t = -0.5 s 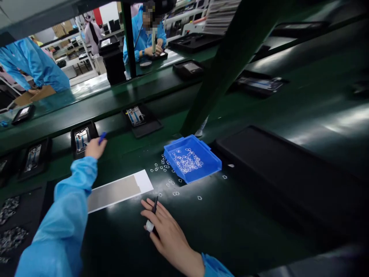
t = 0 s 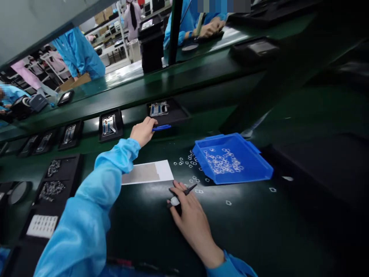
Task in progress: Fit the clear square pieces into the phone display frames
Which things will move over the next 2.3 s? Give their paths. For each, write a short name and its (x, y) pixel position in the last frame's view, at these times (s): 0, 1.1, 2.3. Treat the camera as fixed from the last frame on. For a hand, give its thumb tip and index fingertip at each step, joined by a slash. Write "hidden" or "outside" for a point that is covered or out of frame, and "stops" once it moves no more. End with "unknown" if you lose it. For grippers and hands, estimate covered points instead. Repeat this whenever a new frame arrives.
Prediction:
black tray with phone display frame: (165, 112) (140, 231) (140, 224)
blue pen-shaped pressing tool: (161, 128) (96, 195) (82, 194)
black tweezers with white wrap: (180, 196) (172, 207) (173, 198)
left hand: (151, 132)/(155, 125) (99, 193)/(100, 191) (92, 192)/(91, 192)
right hand: (174, 201)/(169, 189) (158, 205)/(162, 197) (159, 196)/(162, 190)

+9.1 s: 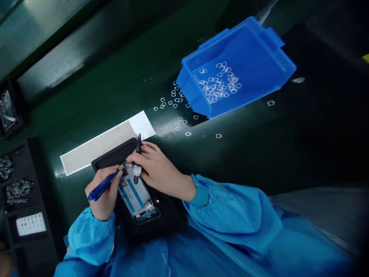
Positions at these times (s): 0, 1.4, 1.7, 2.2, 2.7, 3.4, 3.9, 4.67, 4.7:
blue pen-shaped pressing tool: (105, 184) (133, 183) (133, 186) (139, 154) (139, 155) (108, 160) (119, 158) stops
black tweezers with white wrap: (138, 160) (163, 150) (175, 127) (157, 123) (154, 123) (148, 152) (142, 154) stops
left hand: (119, 172)/(118, 170) (116, 180)/(122, 168) (115, 180)/(122, 166) (131, 152)/(135, 136) (133, 150)/(135, 135) (111, 160)/(116, 162) (119, 161)/(121, 165) stops
right hand: (138, 163)/(128, 165) (147, 145)/(136, 137) (158, 125)/(152, 124) (138, 125)/(149, 125) (141, 126)/(147, 129) (128, 155)/(137, 157) (126, 158)/(133, 163) stops

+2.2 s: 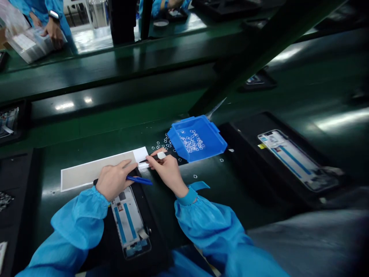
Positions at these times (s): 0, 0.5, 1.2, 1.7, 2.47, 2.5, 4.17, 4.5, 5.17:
black tray with phone display frame: (131, 225) (131, 225) (133, 222) (132, 221) (130, 219) (130, 219) (129, 235) (80, 140) (62, 107)
blue pen-shaped pressing tool: (139, 180) (139, 181) (112, 181) (121, 180) (123, 182) (123, 182) hidden (44, 149) (99, 185)
black tweezers with white wrap: (159, 157) (155, 157) (151, 177) (145, 180) (144, 179) (144, 179) (162, 189) (158, 192) (139, 180)
left hand: (132, 177)/(137, 164) (135, 175)/(138, 163) (117, 180)/(117, 184) (122, 183)/(120, 188) stops
right hand: (145, 155)/(151, 157) (145, 156)/(149, 160) (136, 177)/(141, 181) (131, 180)/(135, 186) (131, 180)/(135, 186) (131, 180)/(135, 186) (154, 180)/(144, 176) (150, 181)/(141, 170) (139, 180)/(126, 172)

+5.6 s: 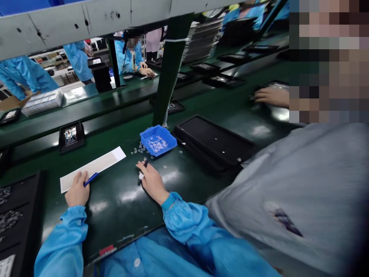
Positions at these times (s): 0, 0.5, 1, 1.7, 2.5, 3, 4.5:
black tray with phone display frame: (171, 106) (171, 106) (171, 106) (171, 106) (171, 106) (171, 106) (141, 111)
blue pen-shaped pressing tool: (91, 179) (139, 168) (146, 148) (148, 162) (155, 166) (155, 183) (129, 111)
black tweezers with white wrap: (142, 174) (172, 171) (178, 161) (169, 171) (170, 159) (161, 177) (122, 196)
blue plastic bin: (157, 141) (157, 141) (157, 141) (157, 141) (166, 138) stops
bunch of small clear square pieces: (141, 152) (141, 152) (148, 157) (148, 157) (155, 161) (151, 163) (151, 163)
left hand: (87, 178)/(86, 172) (131, 167)/(131, 156) (143, 155)/(143, 144) (141, 165)/(142, 152) (144, 164)/(152, 152) (142, 183)/(146, 166) (133, 117)/(130, 118)
right hand: (141, 177)/(131, 168) (165, 172)/(160, 165) (174, 161)/(173, 158) (170, 171)/(166, 166) (166, 150)/(165, 151) (163, 176)/(158, 173) (116, 197)/(112, 194)

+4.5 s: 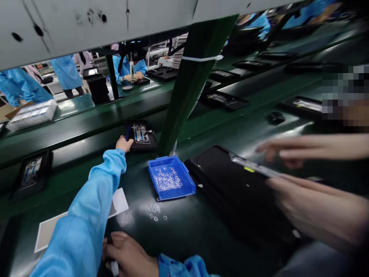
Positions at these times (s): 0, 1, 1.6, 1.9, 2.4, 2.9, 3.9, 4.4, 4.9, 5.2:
black tray with phone display frame: (141, 136) (93, 203) outside outside stops
blue pen-shaped pressing tool: (127, 132) (48, 240) outside outside outside stops
black tweezers with white wrap: (114, 266) (118, 271) (138, 250) (118, 246) (113, 249) (110, 253) (112, 248) (110, 251) stops
left hand: (131, 140)/(128, 140) (68, 235)/(60, 234) outside outside outside/(91, 258) stops
right hand: (105, 269)/(100, 263) (113, 261)/(105, 267) (129, 244)/(122, 239) (103, 250)/(109, 249) (100, 251)/(105, 254) (97, 254)/(103, 259) (98, 249)/(105, 255) (98, 252)/(103, 259) stops

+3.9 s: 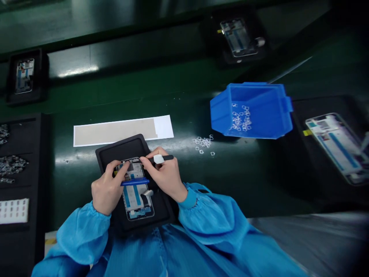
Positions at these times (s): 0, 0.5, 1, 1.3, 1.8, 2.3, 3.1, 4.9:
black tray with phone display frame: (136, 186) (136, 186) (136, 186) (136, 186) (136, 186) (118, 166) (97, 56) hidden
blue pen-shaped pressing tool: (134, 182) (135, 182) (135, 182) (134, 182) (115, 200) (65, 182) (181, 76) hidden
black tweezers with white wrap: (157, 159) (154, 161) (154, 163) (156, 163) (175, 156) (210, 158) (161, 162) (158, 154)
left hand: (115, 174)/(127, 162) (116, 173)/(127, 163) (115, 173)/(126, 162) (115, 173)/(126, 163) (108, 183)/(112, 170) (85, 159)/(78, 144) (178, 82)/(172, 82) unknown
right hand: (141, 157)/(147, 163) (141, 159)/(145, 165) (140, 160)/(145, 166) (141, 160)/(145, 167) (160, 151)/(164, 156) (194, 150)/(185, 150) (150, 157)/(147, 158) (146, 149)/(144, 146)

